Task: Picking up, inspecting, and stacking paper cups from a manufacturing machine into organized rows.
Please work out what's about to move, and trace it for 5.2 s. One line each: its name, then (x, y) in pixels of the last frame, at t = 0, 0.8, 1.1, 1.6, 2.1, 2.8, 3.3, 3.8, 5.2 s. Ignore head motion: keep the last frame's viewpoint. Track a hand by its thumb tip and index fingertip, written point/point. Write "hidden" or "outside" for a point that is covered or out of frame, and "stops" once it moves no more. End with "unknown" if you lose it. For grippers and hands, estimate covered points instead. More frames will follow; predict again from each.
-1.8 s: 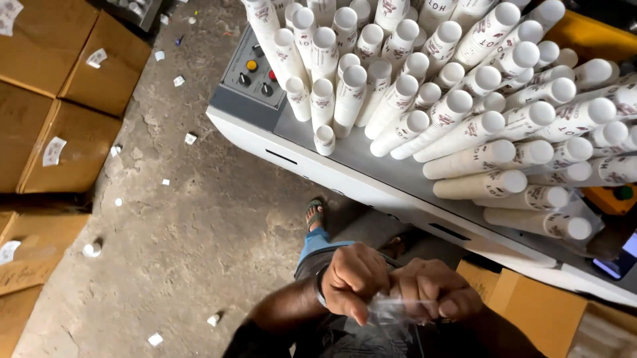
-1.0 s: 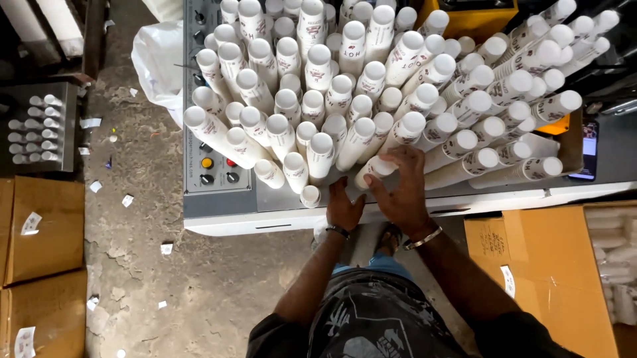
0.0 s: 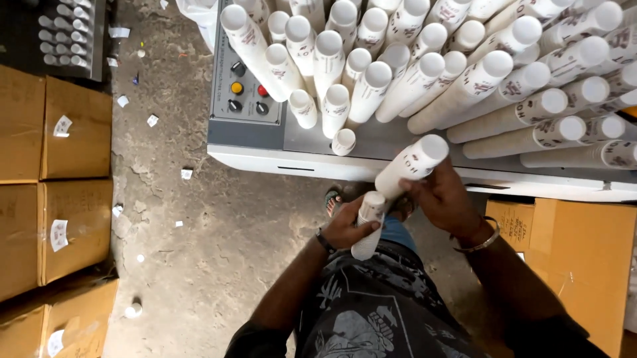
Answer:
white paper cup stack: (368, 227) (354, 220) (355, 217) (365, 212) (290, 154) (297, 157) (392, 215) (377, 215) (272, 66)
short white paper cup stack: (411, 165) (363, 147) stops
short white paper cup stack: hidden hidden hidden hidden (412, 147) (385, 148) stops
short white paper cup stack: hidden hidden hidden hidden hidden hidden hidden (448, 188) (411, 146)
white paper cup stack: (287, 73) (287, 73) (287, 73) (287, 73) (287, 73) (287, 73) (287, 73) (287, 73) (288, 86)
left hand: (380, 225)/(381, 200) (360, 216)/(367, 204) (363, 218)/(367, 206) (365, 241)/(364, 211) (311, 156)/(290, 133) (317, 164)/(302, 153) (386, 235)/(387, 206) (388, 227)/(383, 204) (296, 81)/(258, 58)
right hand: (404, 183)/(412, 148) (370, 176)/(376, 154) (364, 189)/(368, 167) (385, 203)/(402, 160) (400, 159)/(416, 136) (384, 159)/(399, 126) (389, 218)/(394, 192) (436, 202)/(445, 172) (414, 201)/(426, 175)

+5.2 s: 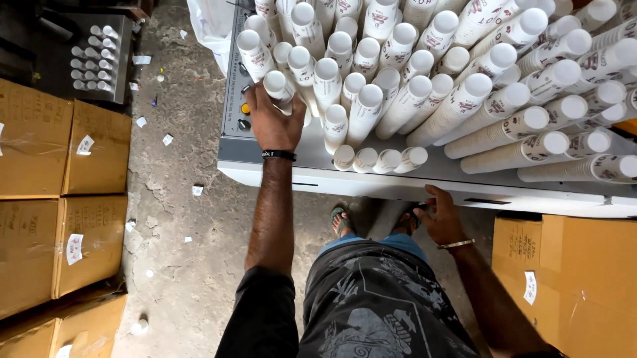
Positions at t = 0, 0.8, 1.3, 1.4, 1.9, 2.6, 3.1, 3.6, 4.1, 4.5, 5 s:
white paper cup stack: (293, 104) (288, 167) (399, 220) (433, 232) (462, 246) (428, 263) (431, 253) (441, 253) (426, 246) (366, 226) (307, 141)
short white paper cup stack: hidden hidden hidden hidden hidden hidden hidden hidden (484, 200) (452, 166) (455, 165)
left hand: (299, 99)/(265, 79) (325, 176)/(309, 170) (400, 255)/(390, 231) (415, 263)/(405, 233) (460, 294)/(450, 254) (442, 248)/(431, 233) (443, 239)/(435, 226) (437, 269)/(432, 250) (438, 262)/(432, 242) (373, 232)/(364, 217) (321, 148)/(298, 136)
right hand: (416, 212)/(427, 187) (403, 171)/(415, 148) (456, 180)/(466, 158) (493, 211)/(494, 187) (470, 226)/(482, 196) (423, 179)/(431, 161) (433, 179)/(438, 155) (452, 228)/(461, 193) (462, 206)/(478, 180) (442, 178)/(456, 157) (483, 224)/(505, 207)

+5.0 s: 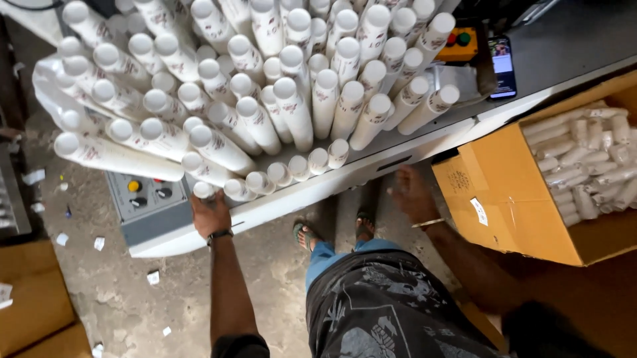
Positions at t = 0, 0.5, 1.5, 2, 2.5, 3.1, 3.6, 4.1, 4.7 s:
tall white paper cup stack: (429, 109) (425, 110) (432, 96) (427, 87) stops
clear plastic sleeve: hidden hidden hidden hidden hidden (420, 204) (418, 209) (424, 201) (448, 185)
left hand: (223, 191)/(197, 189) (311, 244)/(301, 242) (407, 213)/(390, 199) (392, 162)/(352, 149) (393, 174)/(362, 165) (408, 198)/(379, 183) (394, 209)/(379, 200) (419, 206)/(397, 190) (452, 206)/(449, 197)
right hand: (391, 190)/(400, 167) (405, 133)/(421, 112) (411, 115)/(418, 93) (407, 110)/(419, 91) (428, 166)/(426, 149) (445, 204)/(432, 191) (444, 198)/(441, 194) (430, 197)/(431, 192) (448, 171)/(445, 168)

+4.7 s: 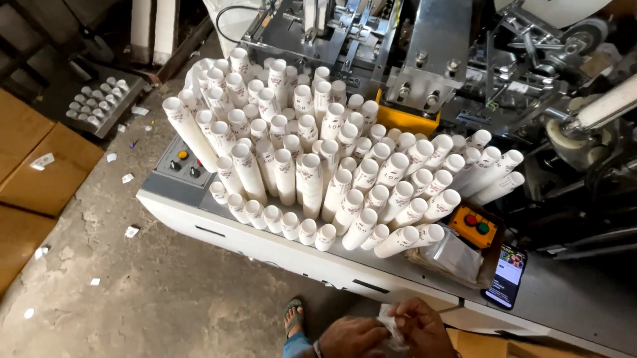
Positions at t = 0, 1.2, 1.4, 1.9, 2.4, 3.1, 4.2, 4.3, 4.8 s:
short white paper cup stack: (308, 232) (308, 232) (308, 232) (308, 232) (308, 232) (308, 232) (308, 232) (308, 232) (307, 258)
short white paper cup stack: (325, 237) (312, 284) (343, 334) (409, 319) outside hidden hidden hidden hidden
clear plastic sleeve: (392, 328) (308, 299) (344, 340) (408, 321) outside hidden hidden hidden hidden
clear plastic sleeve: hidden hidden hidden hidden hidden (463, 270) (357, 344) (338, 345) (303, 263)
left hand: (381, 348)/(384, 337) (314, 289)/(309, 260) (325, 309)/(330, 308) (380, 332)/(381, 334) outside/(478, 331) (460, 293)/(465, 272) (348, 344)/(338, 350) (323, 340)/(317, 336) (307, 267)/(305, 258)
right hand: (401, 318)/(401, 314) (325, 264)/(323, 263) (345, 287)/(345, 289) (398, 345)/(393, 343) outside/(468, 353) (456, 291)/(459, 290) (365, 354)/(367, 348) (361, 326)/(362, 338) (314, 239)/(310, 238)

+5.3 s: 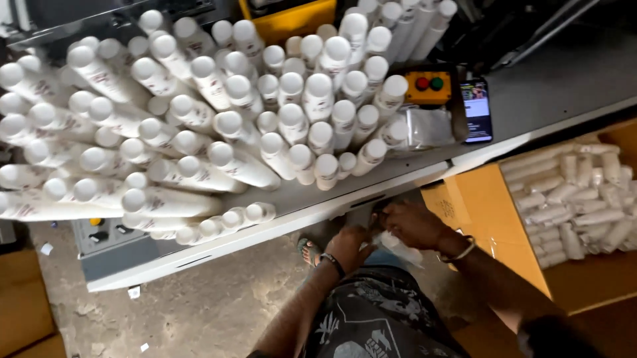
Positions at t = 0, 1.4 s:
left hand: (373, 247)/(373, 236) (505, 189)/(501, 148)
right hand: (387, 236)/(385, 236) (475, 180)/(479, 184)

